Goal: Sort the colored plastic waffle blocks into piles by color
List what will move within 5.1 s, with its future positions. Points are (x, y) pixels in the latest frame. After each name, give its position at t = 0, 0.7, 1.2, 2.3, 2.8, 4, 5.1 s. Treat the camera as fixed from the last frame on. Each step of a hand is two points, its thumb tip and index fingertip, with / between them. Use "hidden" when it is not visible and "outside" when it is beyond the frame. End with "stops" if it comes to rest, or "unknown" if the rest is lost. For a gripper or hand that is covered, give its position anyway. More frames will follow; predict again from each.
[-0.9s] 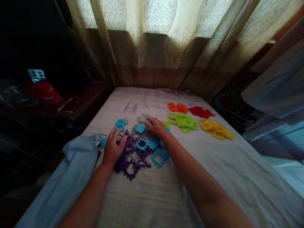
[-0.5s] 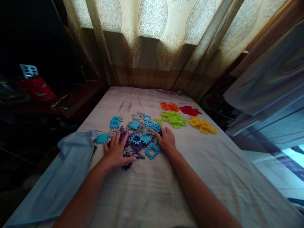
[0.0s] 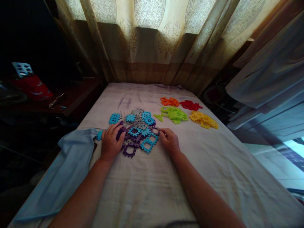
purple triangle waffle block: hidden hidden hidden (143, 141) (173, 132) hidden (174, 134)
blue square frame block: (147, 145) (147, 145) (152, 138) hidden (156, 137) stops
blue square frame block: (153, 139) (153, 139) (159, 132) (163, 134) stops
left hand: (126, 134)/(124, 127) (123, 133)/(122, 128) (116, 130)/(117, 127) (115, 129)/(117, 128) (116, 129)/(118, 128) (117, 129)/(119, 128) (119, 131)/(123, 129)
right hand: (161, 130)/(158, 129) (158, 136)/(156, 134) (148, 141)/(145, 136) (145, 143)/(143, 142) (173, 134)/(173, 134) (161, 135)/(164, 130) (133, 155)/(130, 145)

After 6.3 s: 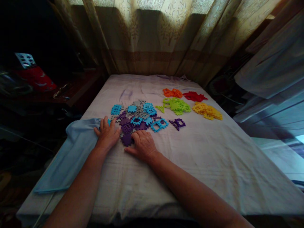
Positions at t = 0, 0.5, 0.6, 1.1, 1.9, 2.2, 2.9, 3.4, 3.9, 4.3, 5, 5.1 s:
solid purple square block: (127, 139) (143, 129) (153, 123) (181, 119) (181, 120) (181, 120) hidden hidden hidden hidden hidden hidden
purple lattice square block: (127, 129) (127, 129) (127, 129) (127, 129) (131, 129) (142, 129) (181, 122) (179, 120) (184, 123) (188, 126) stops
left hand: (119, 127)/(116, 119) (121, 129)/(121, 121) (121, 129)/(121, 121) (123, 127)/(124, 124) (133, 134)/(129, 125) (140, 138)/(138, 126) (136, 133)/(136, 124) stops
right hand: (125, 148)/(132, 140) (145, 135)/(146, 131) (155, 127)/(157, 124) (180, 121)/(184, 119) (167, 122)/(164, 121) (145, 134)/(144, 126) (187, 123)/(184, 120) (173, 122)/(175, 116) (174, 122)/(175, 119) (145, 132)/(142, 125) (146, 131)/(143, 129) (150, 129)/(146, 127)

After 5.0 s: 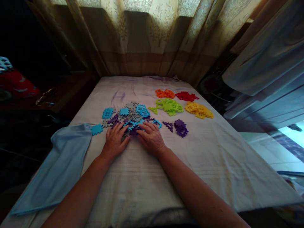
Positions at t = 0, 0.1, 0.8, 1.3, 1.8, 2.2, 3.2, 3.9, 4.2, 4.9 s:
solid purple square block: (135, 131) (138, 131) (173, 124) stops
blue square frame block: (149, 129) (149, 129) (149, 129) (149, 129) (146, 131) (137, 140) (137, 140) (136, 141) (133, 143) (127, 142)
blue square frame block: (157, 124) (157, 124) (157, 124) (157, 124) (152, 128) (150, 130) (144, 135) (144, 135) (140, 140) (137, 142)
blue square frame block: (132, 125) (129, 127) (129, 131) (129, 132) (129, 132) hidden hidden hidden hidden hidden
purple square frame block: hidden hidden (151, 123) (151, 123) (151, 123) (151, 123) (156, 121) (179, 121) (181, 123) (181, 123)
left hand: (128, 136)/(127, 126) (128, 137)/(127, 127) (127, 136)/(127, 134) (127, 136)/(127, 134) (127, 136)/(127, 134) (134, 142)/(136, 133) (136, 147)/(137, 136) (135, 147)/(136, 137) (136, 148)/(134, 138) (125, 146)/(129, 137)
right hand: (139, 135)/(135, 132) (142, 133)/(138, 130) (179, 121)/(176, 120) (174, 121)/(172, 119) (151, 131)/(151, 131) (145, 133)/(142, 131) (155, 127)/(153, 126) (175, 123)/(175, 119) (144, 129)/(136, 125) (144, 126)/(140, 123)

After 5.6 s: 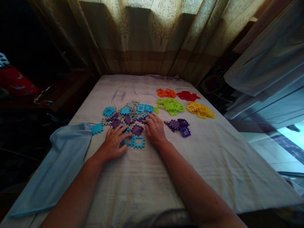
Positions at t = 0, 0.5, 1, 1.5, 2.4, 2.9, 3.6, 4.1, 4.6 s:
solid purple square block: (137, 130) (137, 130) (137, 130) (136, 129) (177, 122) hidden hidden hidden (174, 124)
right hand: (146, 124)/(143, 123) (178, 129)/(176, 128) (162, 130)/(158, 129) (136, 134)/(137, 131) (176, 126)/(179, 122) (163, 120)/(162, 116) (163, 113)/(162, 110) (143, 114)/(145, 111) (149, 119)/(144, 115)

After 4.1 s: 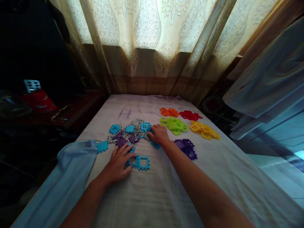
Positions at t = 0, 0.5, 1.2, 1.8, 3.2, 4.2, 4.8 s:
purple lattice square block: hidden hidden (117, 143) (125, 147) (185, 141) (184, 145) (187, 146)
left hand: (127, 166)/(136, 156) (131, 165)/(136, 156) (119, 149)/(120, 143) (125, 153)/(122, 144) (138, 157)/(138, 146) (124, 143)/(125, 139) (132, 140)/(128, 136)
right hand: (148, 133)/(150, 129) (153, 138)/(149, 134) (160, 153)/(154, 150) (158, 156)/(153, 154) (190, 142)/(189, 138) (192, 143)/(188, 139) (187, 143)/(182, 140)

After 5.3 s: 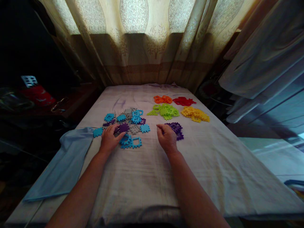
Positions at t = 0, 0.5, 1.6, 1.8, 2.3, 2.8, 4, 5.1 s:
solid purple square block: (123, 128) (138, 135) (173, 126) (173, 126) (170, 126) (173, 127) hidden hidden
solid purple square block: hidden (113, 130) (113, 130) (113, 131) (113, 131) (119, 129) (163, 126) (168, 128)
purple triangle waffle block: (108, 124) (108, 124) (108, 124) (108, 124) (108, 124) (108, 124) (112, 123) (120, 126)
left hand: (124, 132)/(120, 126) (138, 142)/(136, 131) (114, 133)/(110, 128) (114, 133)/(112, 128) (114, 134)/(110, 130) (122, 132)/(116, 126) (115, 127)/(112, 120) (118, 129)/(118, 127)
right hand: (159, 128)/(155, 127) (143, 136)/(142, 131) (178, 126)/(178, 123) (178, 125)/(178, 123) (172, 125)/(169, 123) (150, 132)/(148, 130) (167, 124)/(164, 123) (170, 125)/(168, 126)

